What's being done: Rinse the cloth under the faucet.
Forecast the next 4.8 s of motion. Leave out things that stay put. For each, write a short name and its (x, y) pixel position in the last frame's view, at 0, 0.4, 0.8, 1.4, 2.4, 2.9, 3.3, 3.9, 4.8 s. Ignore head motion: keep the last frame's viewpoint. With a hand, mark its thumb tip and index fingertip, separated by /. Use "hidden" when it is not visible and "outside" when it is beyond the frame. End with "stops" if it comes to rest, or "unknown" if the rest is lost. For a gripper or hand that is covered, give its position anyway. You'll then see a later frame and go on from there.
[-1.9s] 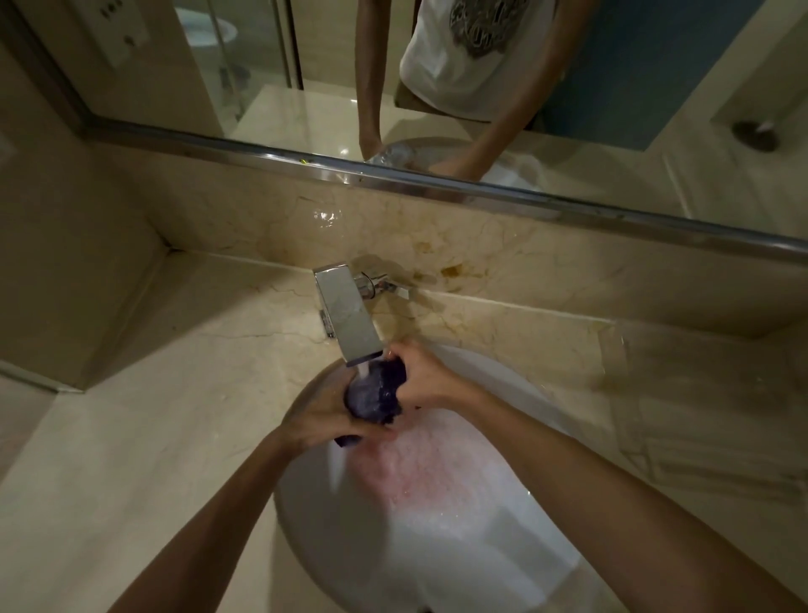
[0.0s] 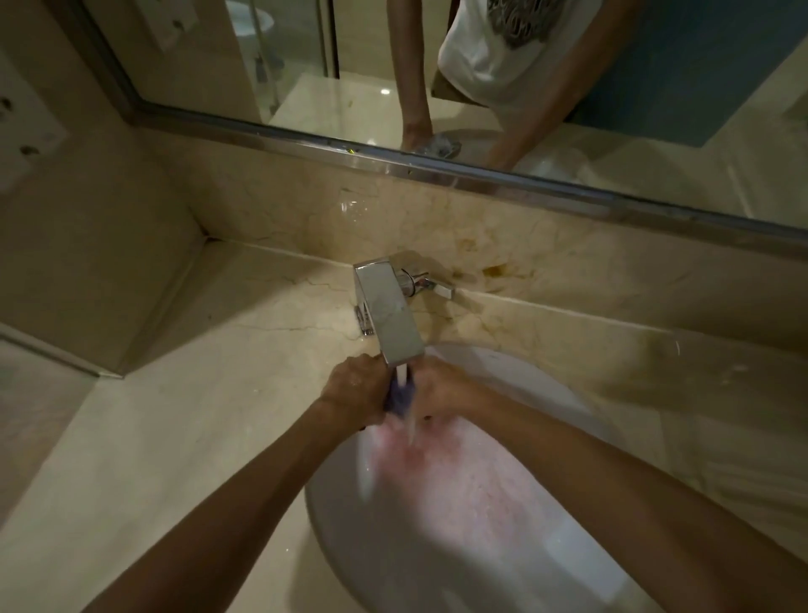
purple cloth: (399, 397) (398, 406) (413, 400) (407, 427) (444, 483) (441, 543) (436, 537) (429, 481) (423, 513)
left hand: (384, 401)/(383, 375) (426, 438)/(414, 378) (412, 424)/(409, 379) (395, 428)/(415, 377) (423, 512)/(436, 454) (440, 484)/(461, 472) (412, 508)/(423, 496) (419, 486)/(428, 452) (408, 553)/(423, 509)
right hand: (407, 409)/(399, 374) (414, 413)/(408, 402) (419, 372)/(414, 371) (403, 465)/(385, 441) (418, 534)/(437, 462) (422, 605)/(410, 559) (416, 588)/(418, 540) (416, 492)/(431, 455) (436, 396)/(456, 334)

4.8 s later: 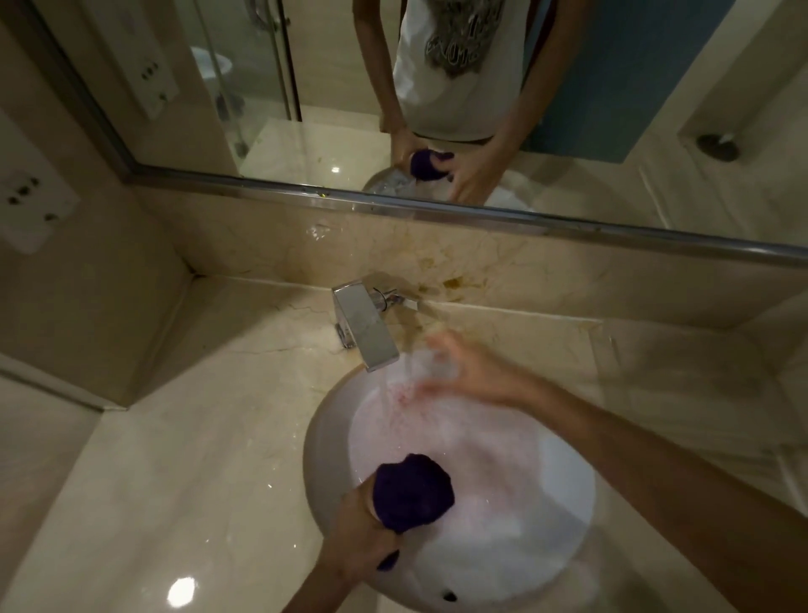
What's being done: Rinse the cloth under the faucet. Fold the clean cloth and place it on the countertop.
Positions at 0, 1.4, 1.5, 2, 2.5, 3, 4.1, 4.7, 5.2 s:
purple cloth: (410, 494) (434, 550) (436, 550) (496, 569) (651, 585) (736, 555) outside outside outside
left hand: (401, 530)/(410, 490) (407, 551)/(434, 518) (405, 561)/(434, 521) outside/(474, 503) (616, 569)/(566, 529) (735, 508)/(757, 486) outside outside outside
right hand: (411, 390)/(424, 338) (431, 593)/(437, 548) (431, 593)/(437, 533) (506, 590)/(498, 553) (659, 603)/(646, 570) outside outside outside outside

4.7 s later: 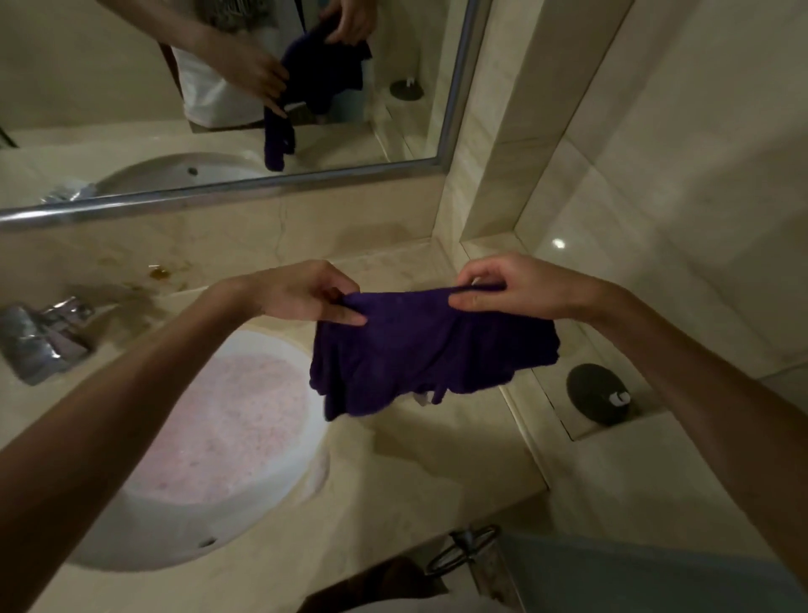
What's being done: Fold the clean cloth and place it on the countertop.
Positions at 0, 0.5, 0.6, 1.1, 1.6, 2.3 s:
purple cloth: (423, 345) (366, 324) (365, 326) (375, 333) (386, 300) (387, 286)
left hand: (371, 318)/(353, 326) (372, 268)/(378, 317) (375, 268)/(388, 319) (374, 332)/(375, 311) (359, 264)/(365, 247) (384, 291)/(377, 262)
right hand: (451, 298)/(446, 303) (352, 325)/(360, 317) (370, 324)/(358, 312) (381, 300)/(401, 286) (409, 251)/(425, 234) (402, 290)/(404, 258)

